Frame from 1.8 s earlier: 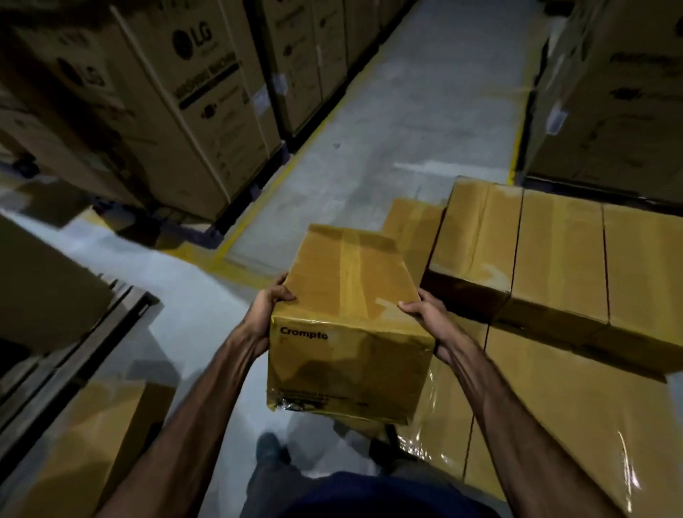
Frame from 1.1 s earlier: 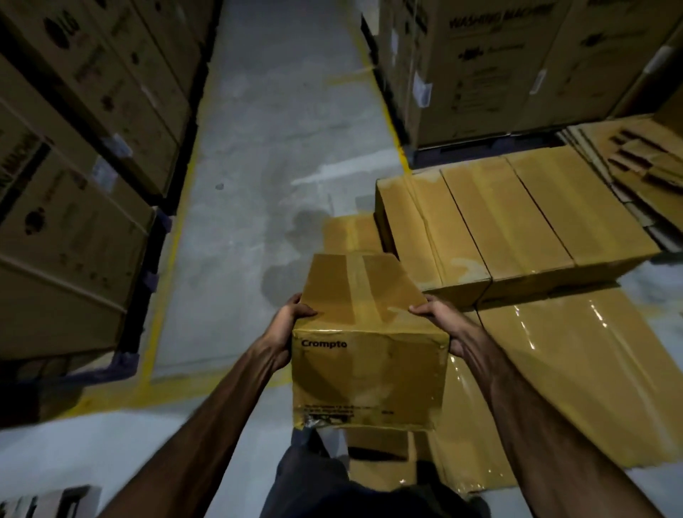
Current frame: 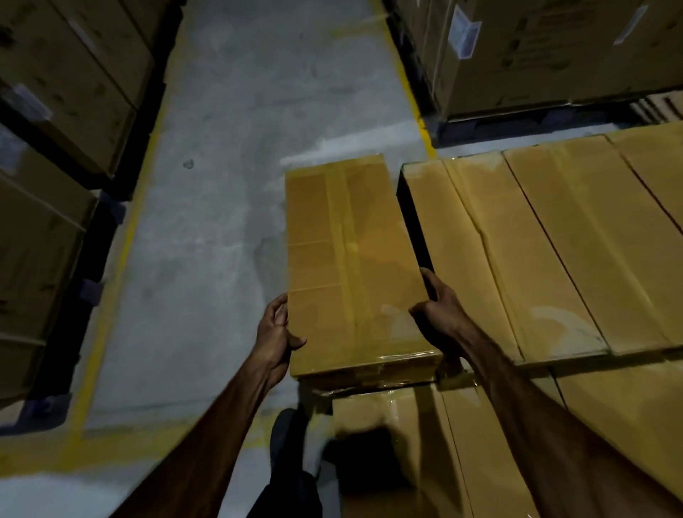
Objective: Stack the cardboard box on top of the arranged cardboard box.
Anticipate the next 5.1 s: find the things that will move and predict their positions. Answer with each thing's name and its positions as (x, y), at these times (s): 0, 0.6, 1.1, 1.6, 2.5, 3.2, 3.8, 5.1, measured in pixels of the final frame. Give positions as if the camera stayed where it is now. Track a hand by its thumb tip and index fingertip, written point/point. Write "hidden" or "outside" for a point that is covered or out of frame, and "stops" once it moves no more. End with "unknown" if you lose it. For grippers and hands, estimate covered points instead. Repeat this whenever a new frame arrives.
brown taped Crompton cardboard box: (352, 267) (362, 270) (362, 271) (366, 277) (371, 272) stops
left hand: (297, 339)/(293, 298) (314, 346)/(308, 309) unknown
right hand: (420, 313)/(415, 273) (407, 316)/(418, 294) (417, 321)/(427, 314) (425, 313)/(432, 308) (473, 365)/(454, 310) (468, 369)/(452, 319) (500, 474)/(504, 428) unknown

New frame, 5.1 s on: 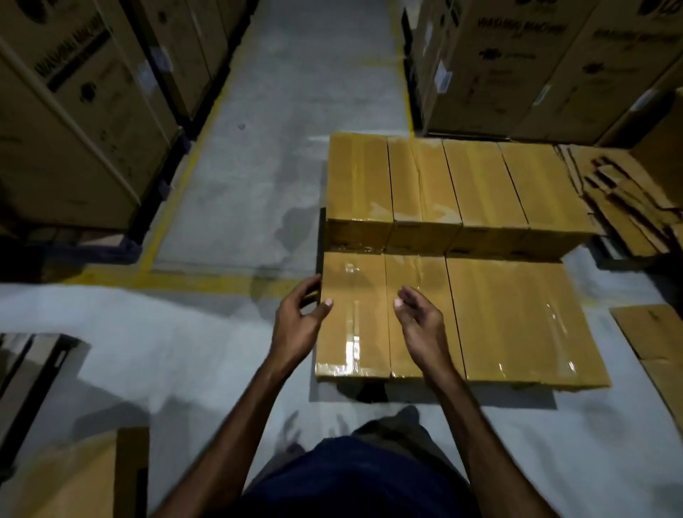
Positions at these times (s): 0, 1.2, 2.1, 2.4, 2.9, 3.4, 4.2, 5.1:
left hand: (329, 298)/(321, 274) outside outside outside outside outside outside unknown
right hand: (396, 302)/(405, 285) outside outside outside outside outside outside unknown

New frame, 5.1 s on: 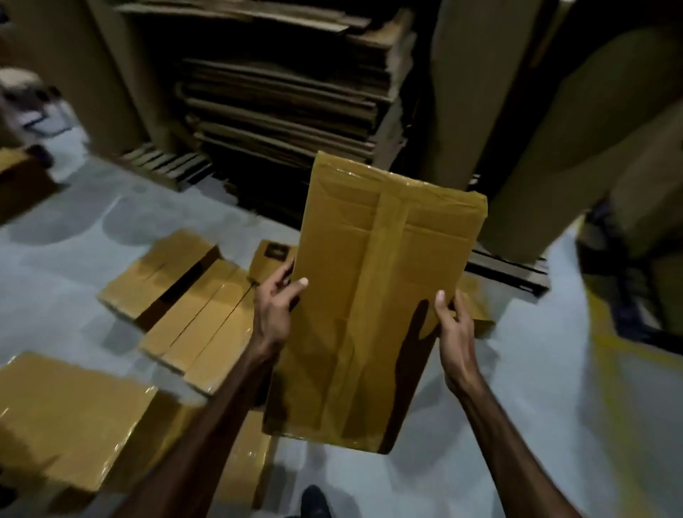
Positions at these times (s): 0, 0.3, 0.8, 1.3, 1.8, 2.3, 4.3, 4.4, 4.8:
brown cardboard box with shiny tape: (374, 304) (501, 269) outside outside outside outside outside outside outside
left hand: (306, 281)/(299, 260) (428, 211)/(433, 187) outside outside outside outside outside outside outside
right hand: (439, 290)/(442, 275) (675, 348)/(639, 309) outside unknown

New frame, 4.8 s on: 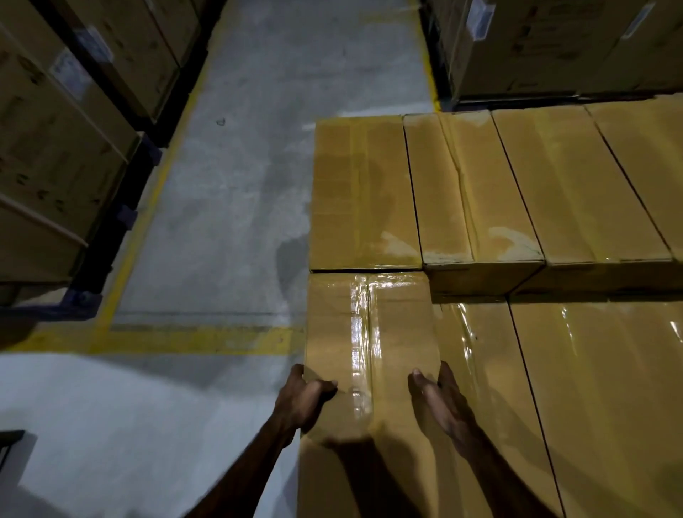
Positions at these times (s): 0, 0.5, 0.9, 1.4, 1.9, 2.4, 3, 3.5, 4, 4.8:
brown cardboard box with shiny tape: (369, 393) (370, 391) (370, 392) (370, 395) (374, 419) (377, 415) (377, 425) (375, 455) (354, 444) (358, 417)
left hand: (337, 384)/(316, 377) (337, 381)/(317, 373) (333, 380)/(315, 371) (337, 385)/(314, 370) (336, 431)/(309, 407) outside outside outside outside outside
right hand: (415, 366)/(440, 357) (415, 362)/(433, 357) (415, 364)/(440, 356) (413, 370)/(439, 352) (420, 404)/(447, 377) outside/(447, 500) outside outside outside outside

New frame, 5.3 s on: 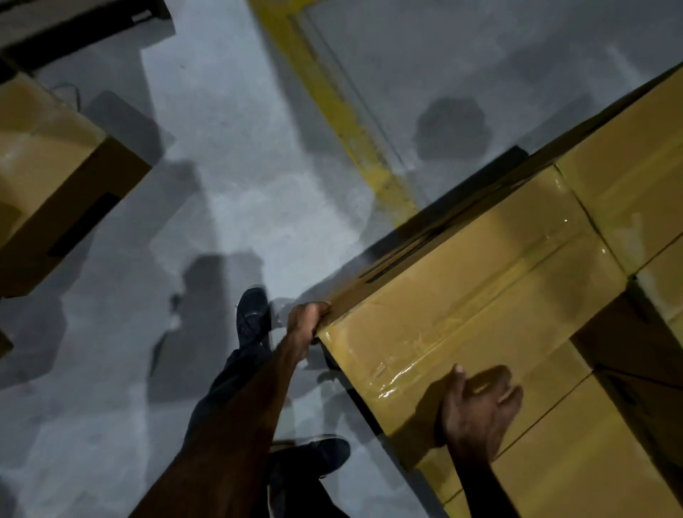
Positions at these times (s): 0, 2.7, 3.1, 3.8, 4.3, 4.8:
right hand: (459, 361)/(503, 369) (537, 279)/(586, 298) (535, 282)/(589, 297) unknown

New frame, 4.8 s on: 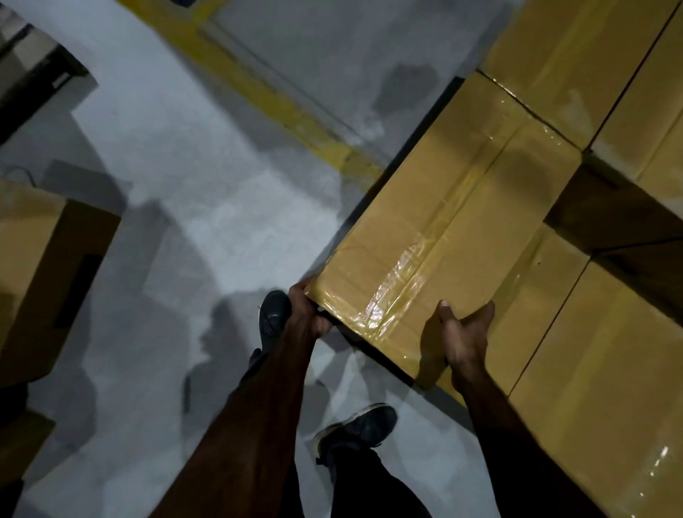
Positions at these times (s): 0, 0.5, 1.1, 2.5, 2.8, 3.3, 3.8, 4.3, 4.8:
brown cardboard box with shiny tape: (448, 226) (447, 228) (504, 318) hidden hidden hidden hidden hidden hidden
left hand: (325, 283)/(325, 289) (315, 274)/(332, 289) (342, 480)/(353, 448) unknown
right hand: (445, 299)/(494, 301) (446, 305)/(492, 300) outside/(515, 464) unknown

